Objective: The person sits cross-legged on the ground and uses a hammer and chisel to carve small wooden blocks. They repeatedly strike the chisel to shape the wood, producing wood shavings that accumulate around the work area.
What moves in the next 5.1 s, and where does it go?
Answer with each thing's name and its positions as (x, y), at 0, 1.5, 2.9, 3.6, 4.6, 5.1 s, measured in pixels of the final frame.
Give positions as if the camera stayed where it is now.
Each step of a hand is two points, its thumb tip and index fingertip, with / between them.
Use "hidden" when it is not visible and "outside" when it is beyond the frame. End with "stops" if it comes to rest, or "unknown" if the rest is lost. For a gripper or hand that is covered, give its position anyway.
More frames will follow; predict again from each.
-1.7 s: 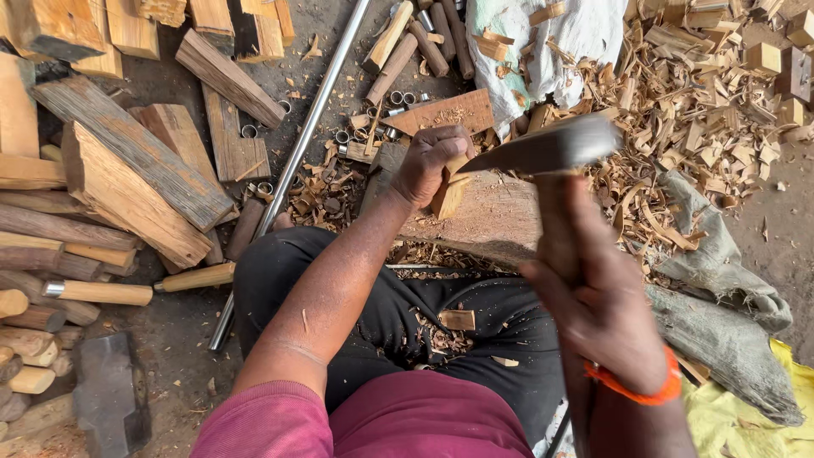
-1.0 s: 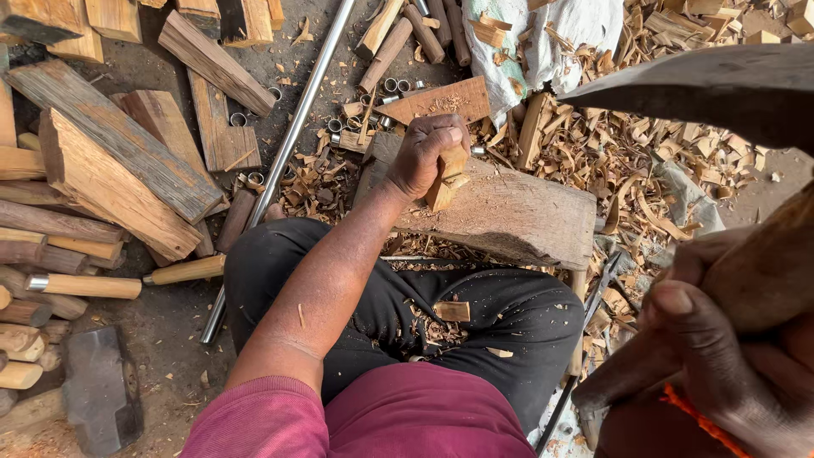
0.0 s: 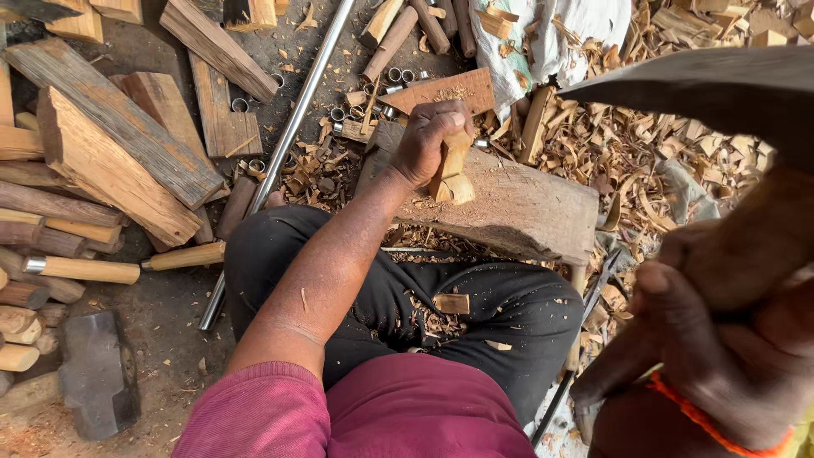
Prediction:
adze with steel head and wooden handle: (769, 216) (627, 217) (510, 218) (501, 210) (515, 205) (523, 196)
small light wooden block: (453, 165) (449, 161) (439, 157) (432, 144) (453, 107) (447, 106)
left hand: (455, 123)/(463, 139) (451, 117)/(461, 133) (460, 101)/(448, 95) (454, 82)/(460, 95) (485, 114)/(469, 97) (472, 117)/(455, 96)
right hand: (609, 277)/(675, 206) (564, 274)/(631, 189) (492, 267)/(520, 207) (487, 256)/(512, 196) (495, 248)/(529, 196) (502, 227)/(532, 175)

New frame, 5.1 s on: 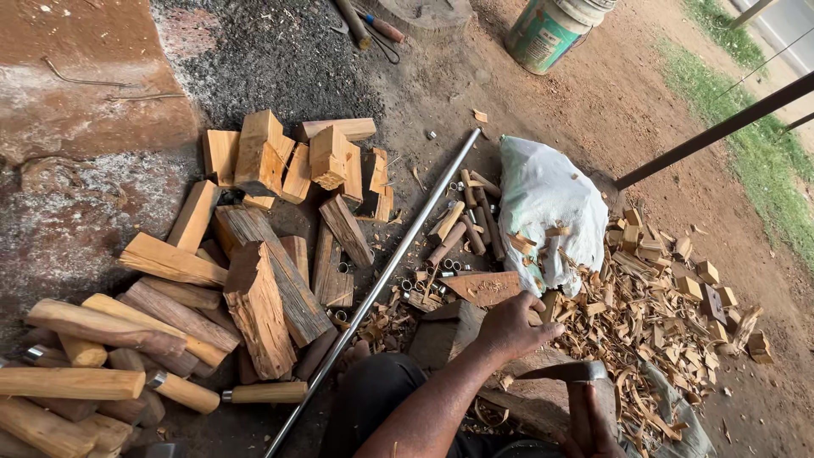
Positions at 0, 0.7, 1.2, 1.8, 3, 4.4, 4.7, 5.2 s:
adze with steel head and wooden handle: (580, 397) (578, 409) (589, 419) (581, 412) (591, 427) (580, 417) (609, 429) (628, 436)
small light wooden block: (535, 318) (520, 331) (518, 342) (519, 348) (529, 337) (513, 341) (517, 346) (510, 334)
left hand: (560, 331)/(538, 312) (539, 340)/(533, 333) (534, 346)/(530, 339) (549, 352)/(532, 327) (526, 292)/(545, 304) (518, 300)/(520, 307) (530, 306)/(533, 316) (509, 291)/(525, 306)
right hand: (562, 424)/(588, 380) (561, 447)/(585, 397) outside/(595, 408) (563, 450)/(586, 400) outside/(601, 413) (569, 457)/(589, 403) (606, 444)/(614, 396) outside

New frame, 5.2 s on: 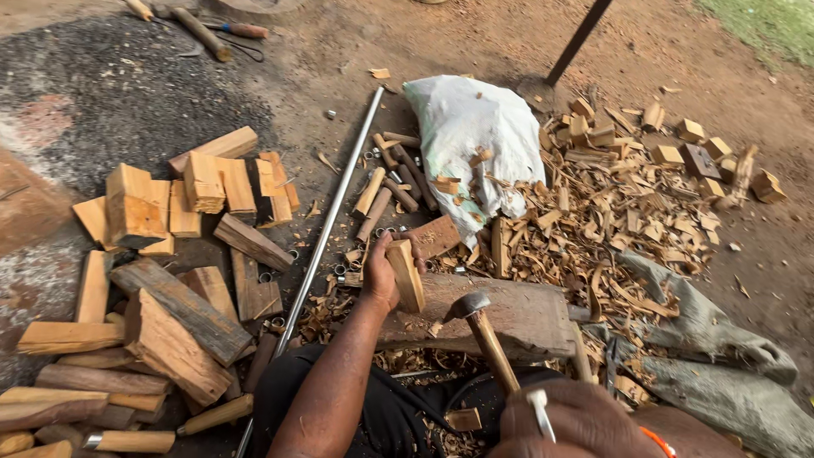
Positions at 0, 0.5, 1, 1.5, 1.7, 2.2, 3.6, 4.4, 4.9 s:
adze with steel head and wooden handle: (486, 338) (486, 338) (486, 327) (468, 298) (550, 281) (572, 282) (578, 271) (465, 313) (452, 326)
small light wooden block: (406, 275) (410, 279) (420, 287) (424, 286) (430, 290) (433, 290) (431, 289) stops
left hand: (388, 233)/(413, 241) (395, 237)/(419, 243) (410, 247)/(430, 256) (423, 254)/(439, 262) (431, 259)/(444, 267) (434, 261)/(447, 268) (432, 258)/(443, 265) (429, 255)/(443, 265) (426, 253)/(440, 259)
right hand: (497, 454)/(502, 436) (492, 375)/(505, 366) (502, 392)/(508, 322) (485, 364)/(487, 286) (540, 366)/(594, 283) (539, 367)/(576, 286) (560, 358)/(608, 267) (509, 362)/(517, 289) (469, 381)/(466, 309)

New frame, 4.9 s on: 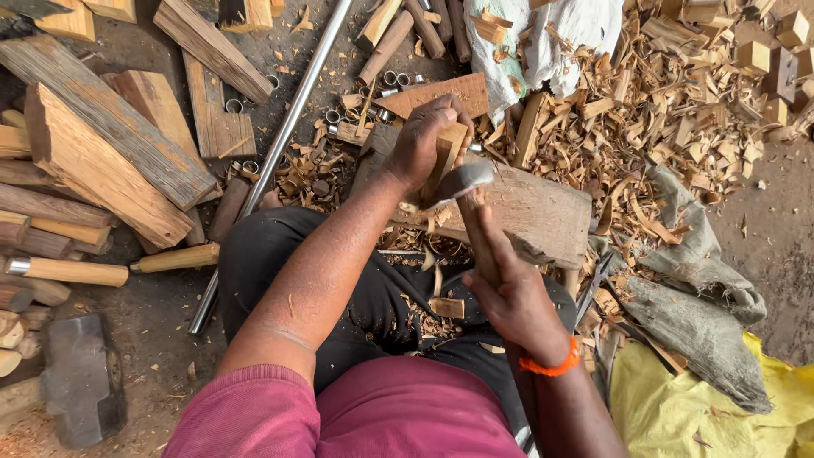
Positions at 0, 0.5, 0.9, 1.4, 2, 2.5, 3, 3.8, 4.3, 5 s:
adze with steel head and wooden handle: (473, 219) (481, 220) (513, 209) (507, 203) (507, 202) (507, 200) (508, 197) (505, 192) (506, 193) (507, 205)
small light wooden block: (445, 155) (440, 158) (442, 167) (445, 179) (430, 135) (468, 178) (456, 203) (430, 149) (432, 152) (371, 98)
left hand: (450, 114)/(464, 127) (442, 110)/(459, 126) (476, 189)/(464, 195) (458, 142)/(468, 155) (453, 93)/(437, 101) (484, 179)/(473, 173) (482, 171)/(479, 178) (441, 95)/(456, 114) (445, 96)/(463, 119) (316, 15)/(351, 33)
right hand: (469, 277)/(491, 200) (471, 278)/(496, 203) (490, 256)/(527, 200) (483, 251)/(519, 193) (487, 249)/(520, 193) (488, 250)/(521, 196) (486, 241)/(519, 186) (484, 236)/(516, 186) (483, 238)/(520, 186) (490, 259)/(525, 199)

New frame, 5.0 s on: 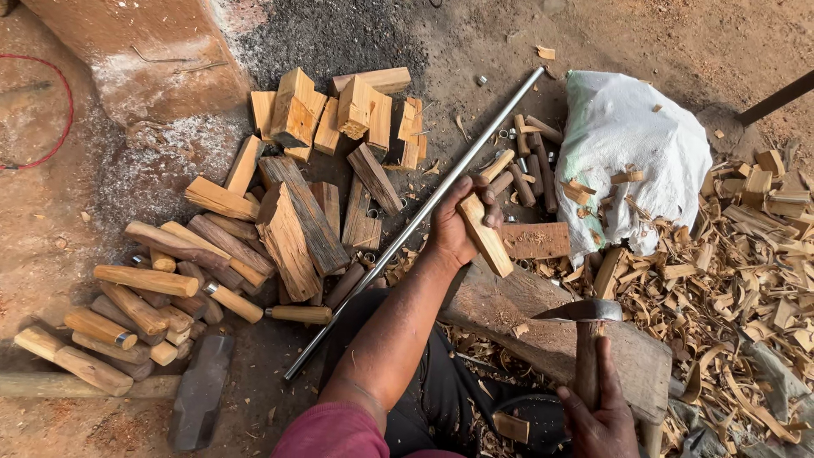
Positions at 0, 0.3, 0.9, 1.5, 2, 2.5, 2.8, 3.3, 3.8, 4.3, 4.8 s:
adze with steel head and wooden handle: (589, 343) (586, 336) (590, 346) (724, 352) (773, 338) (604, 332) (593, 338) (608, 346) stops
small light wooden block: (485, 234) (476, 227) (527, 286) (532, 303) (533, 305) (516, 271) (501, 250) (504, 267) (542, 279) (503, 273) (519, 279)
left hand: (460, 178)/(480, 191) (430, 168)/(469, 184) (548, 253)/(546, 258) (547, 277)/(556, 289) (546, 277)/(554, 288) (514, 228)/(526, 240) (487, 204)/(499, 215) (502, 224)/(511, 237) (535, 268)/(540, 274) (500, 223)/(516, 232) (532, 239)/(538, 258)
right hand: (567, 395)/(607, 345) (562, 382)/(601, 336) (568, 399)/(611, 352) (664, 450)/(790, 401) (699, 433)/outside (574, 384)/(615, 333) (566, 374)/(603, 337) (539, 347)/(543, 314) (542, 292)/(547, 301) (669, 350)/(701, 335) (582, 410)/(625, 368)

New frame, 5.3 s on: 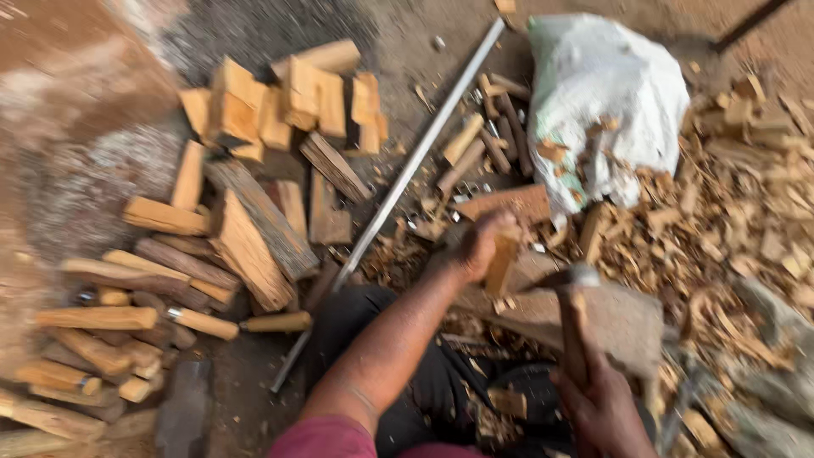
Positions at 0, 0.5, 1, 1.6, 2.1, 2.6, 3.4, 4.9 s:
adze with steel head and wooden handle: (574, 312) (576, 289) (576, 289) (559, 291) (560, 297) (548, 311) (611, 322) (609, 296)
small light wooden block: (502, 258) (505, 272) (509, 269) (511, 273) (511, 268) (512, 266) (506, 267) (515, 271)
left hand: (508, 218)/(518, 234) (520, 240)/(523, 245) (519, 234)/(527, 245) (523, 242)/(531, 252) (521, 234)/(530, 244) (522, 232)/(530, 243) (512, 229)/(520, 239) (531, 238)/(539, 248)
right hand: (557, 379)/(583, 321) (569, 377)/(610, 296) (575, 374)/(626, 294) (569, 370)/(603, 282) (587, 386)/(630, 304) (564, 392)/(594, 317) (586, 405)/(639, 334) (606, 388)/(666, 305)

